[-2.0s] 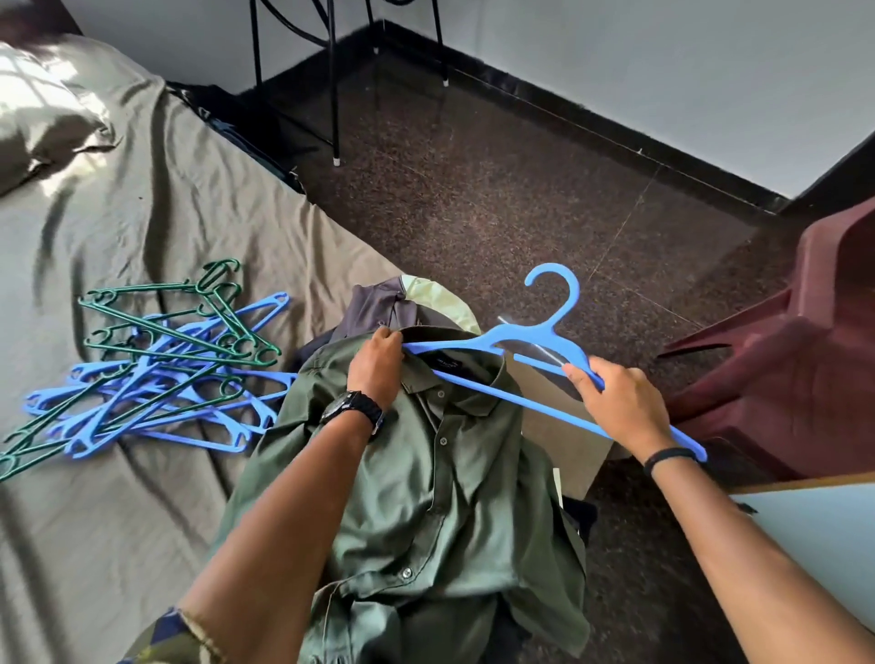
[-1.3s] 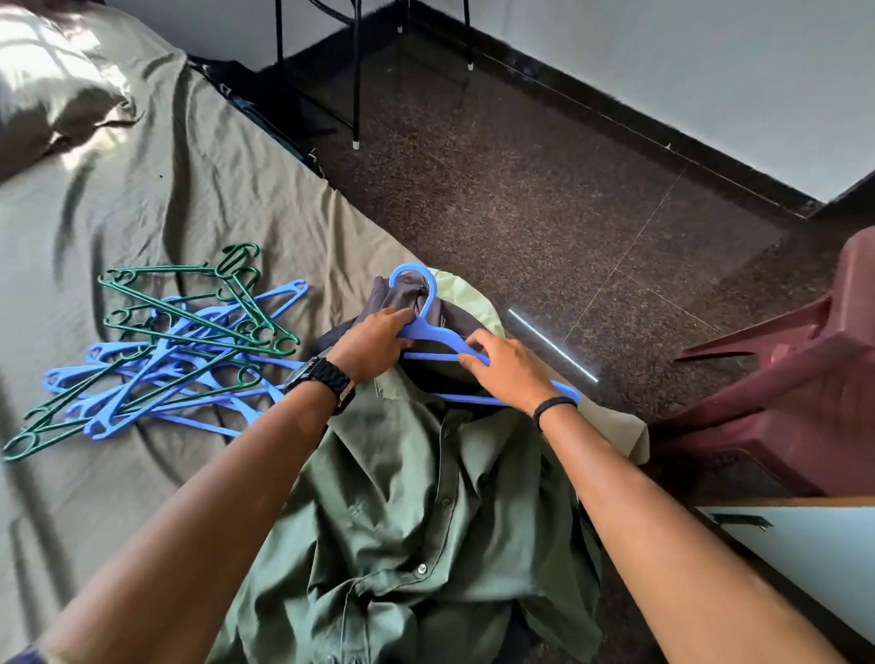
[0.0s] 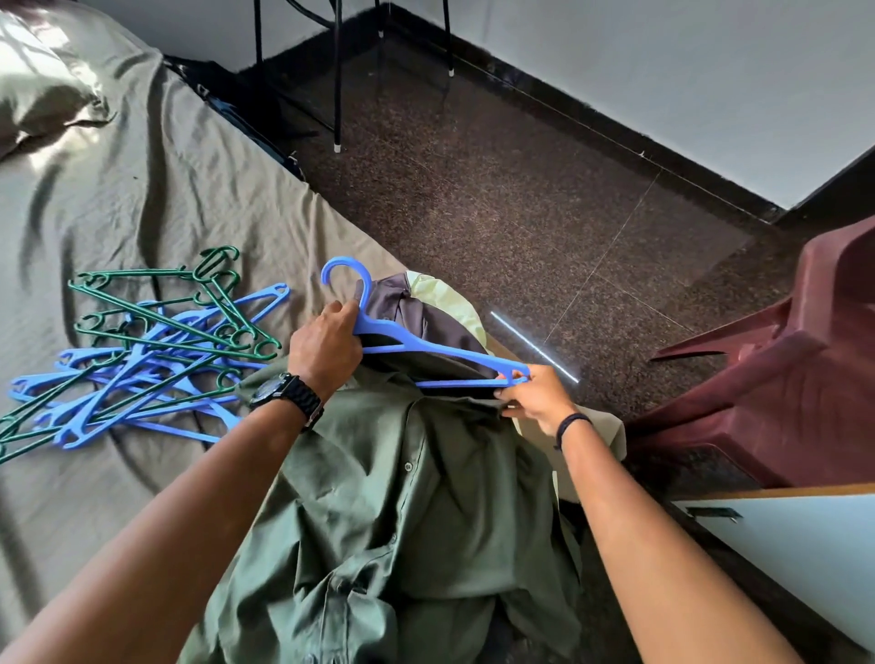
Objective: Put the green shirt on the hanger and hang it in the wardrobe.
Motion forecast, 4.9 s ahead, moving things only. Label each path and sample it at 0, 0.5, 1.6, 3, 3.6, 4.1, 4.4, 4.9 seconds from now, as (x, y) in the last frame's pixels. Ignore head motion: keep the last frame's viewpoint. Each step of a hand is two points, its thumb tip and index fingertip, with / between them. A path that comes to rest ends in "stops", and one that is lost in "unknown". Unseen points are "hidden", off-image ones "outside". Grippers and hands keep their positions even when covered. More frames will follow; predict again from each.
green button-up shirt: (396, 520) (383, 516) (378, 536) (370, 547) (377, 557) (412, 583) (463, 568) (636, 612)
blue plastic hanger: (372, 331) (343, 333) (345, 352) (361, 342) (391, 344) (466, 250) (658, 123) hidden
left hand: (345, 333)/(348, 318) (313, 341)/(313, 327) (337, 352)/(324, 331) (346, 335)/(337, 313) (379, 335)/(374, 315) (461, 247)/(450, 214) (650, 95)/(650, 24) unknown
right hand: (496, 398)/(495, 381) (496, 386)/(490, 384) (496, 402)/(487, 393) (531, 394)/(509, 384) (512, 351)/(506, 338) (685, 289)/(678, 251) (762, 282)/(761, 247) unknown

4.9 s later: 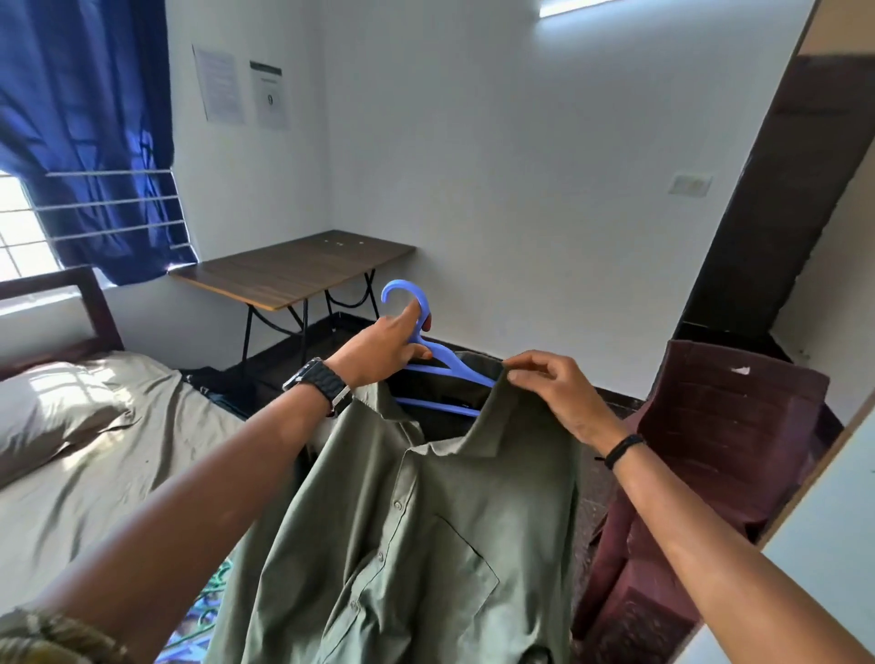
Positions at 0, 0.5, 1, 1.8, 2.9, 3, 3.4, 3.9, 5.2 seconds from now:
green button-up shirt: (403, 541) (451, 473) (497, 459) (548, 458) (621, 440) (618, 446) (612, 443) (560, 432) (423, 613)
blue plastic hanger: (435, 356) (477, 283) (533, 261) (596, 243) (694, 203) (689, 207) (659, 196) (612, 194) (413, 421)
left hand: (428, 350)/(423, 332) (483, 280)/(467, 254) (492, 277)/(480, 271) (486, 275)/(446, 294) (491, 216)/(488, 228) (574, 234)/(565, 219) (583, 231)/(567, 222) (551, 248)/(540, 198) (349, 475)/(341, 484)
right hand: (508, 375)/(501, 367) (507, 298)/(528, 316) (544, 233)/(537, 233) (614, 193)/(611, 208) (745, 143)/(731, 160) (732, 148)/(720, 165) (701, 238)/(696, 218) (678, 234)/(676, 232) (488, 451)/(479, 457)

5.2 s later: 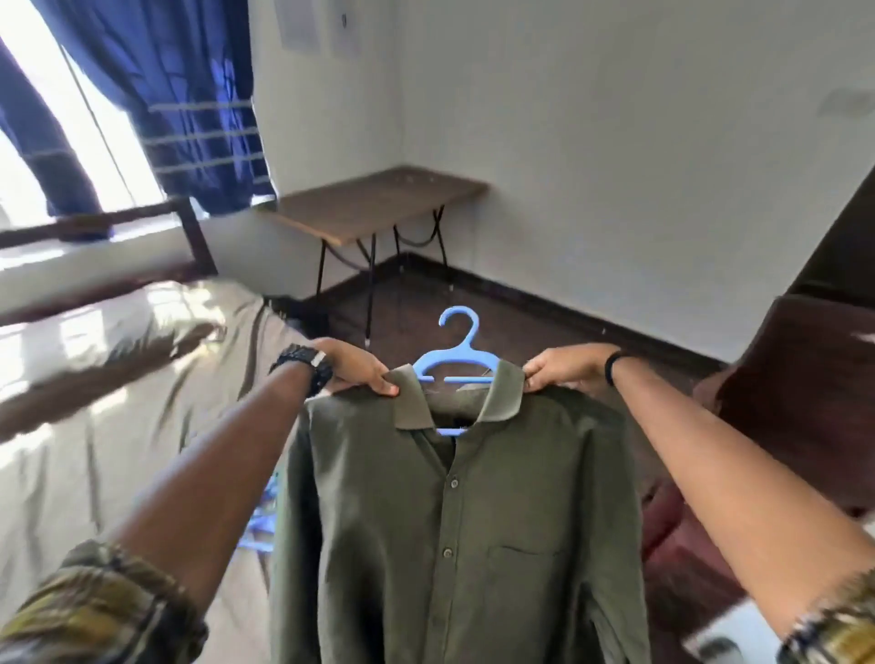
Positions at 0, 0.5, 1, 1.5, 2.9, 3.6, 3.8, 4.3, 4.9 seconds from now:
green button-up shirt: (451, 534) (424, 577) (415, 574) (418, 578) (417, 577) (418, 578) stops
blue plastic hanger: (458, 359) (436, 443) (429, 454) stops
left hand: (390, 402)/(384, 410) (393, 454)/(380, 453) (420, 502)/(418, 508) (426, 490)/(424, 491) stops
right hand: (531, 395)/(522, 401) (474, 453)/(475, 457) (429, 488)/(432, 509) (441, 498)/(441, 491) (430, 488)/(443, 480) stops

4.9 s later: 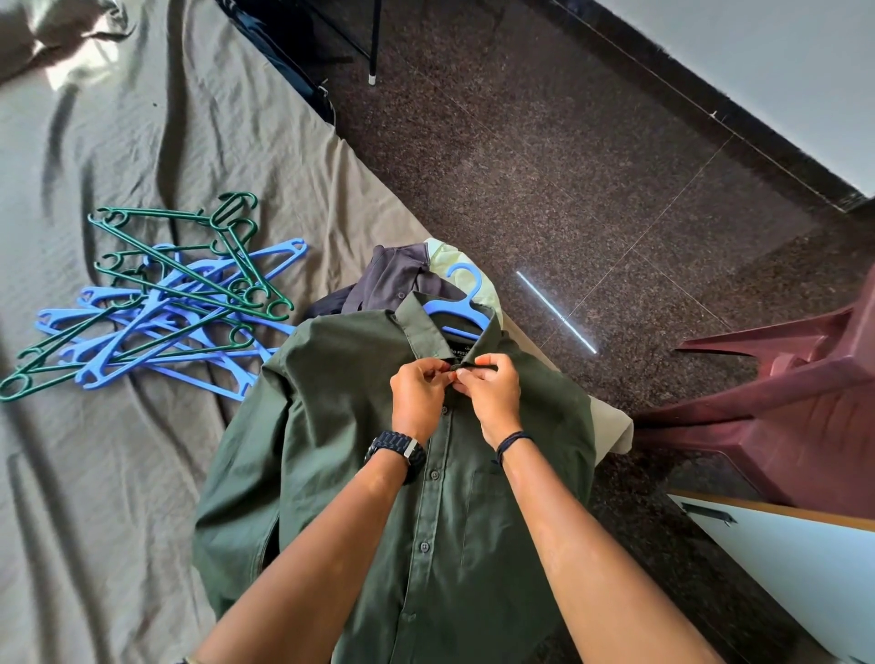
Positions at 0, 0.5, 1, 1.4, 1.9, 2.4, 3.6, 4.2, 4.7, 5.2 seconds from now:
left hand: (447, 372)/(446, 370) (445, 366)/(453, 369) (448, 364)/(452, 368) (460, 358)/(453, 375) (463, 358)/(466, 370) (459, 352)/(460, 367) (453, 352)/(457, 366) (460, 359)/(468, 369) (459, 371)/(461, 374) (456, 380)/(466, 377)

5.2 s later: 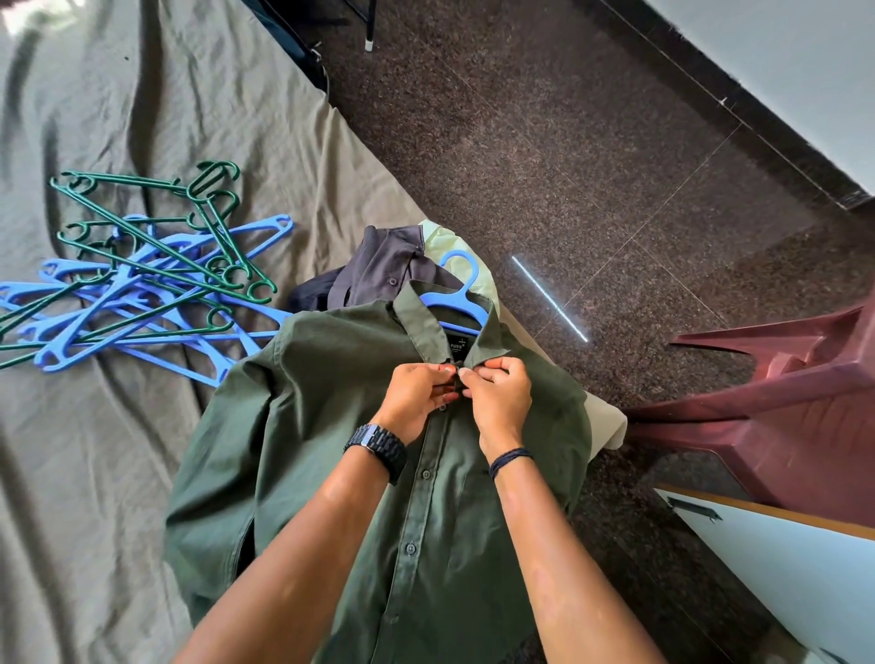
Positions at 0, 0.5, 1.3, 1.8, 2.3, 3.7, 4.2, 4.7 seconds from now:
green button-up shirt: (417, 500) (415, 500) (414, 501) (413, 499) (422, 479) hidden hidden hidden
left hand: (449, 376)/(459, 374) (449, 375)/(456, 374) (447, 371)/(454, 374) (448, 375)/(460, 375) (418, 310)/(410, 300) unknown
right hand: (459, 371)/(481, 367) (464, 378)/(476, 375) (465, 377)/(482, 367) (463, 370)/(471, 370) (518, 324)/(512, 331) unknown

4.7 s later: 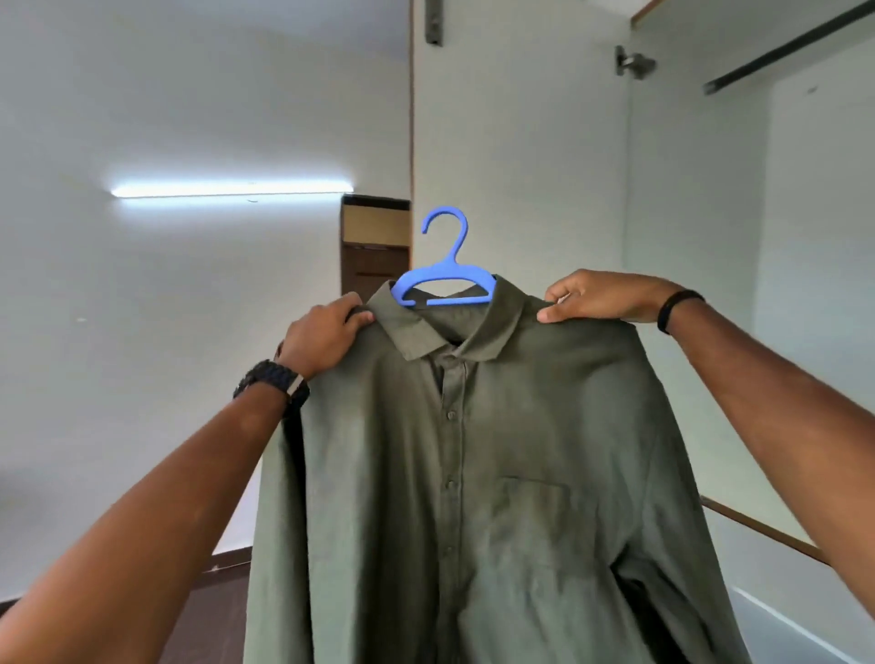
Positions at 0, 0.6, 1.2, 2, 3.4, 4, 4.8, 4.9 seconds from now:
green button-up shirt: (465, 493) (688, 483) outside outside outside outside outside outside
blue plastic hanger: (446, 275) (697, 256) outside outside outside outside hidden hidden
left hand: (368, 308)/(357, 319) (617, 289)/(600, 297) outside outside unknown
right hand: (536, 318)/(552, 328) outside outside unknown

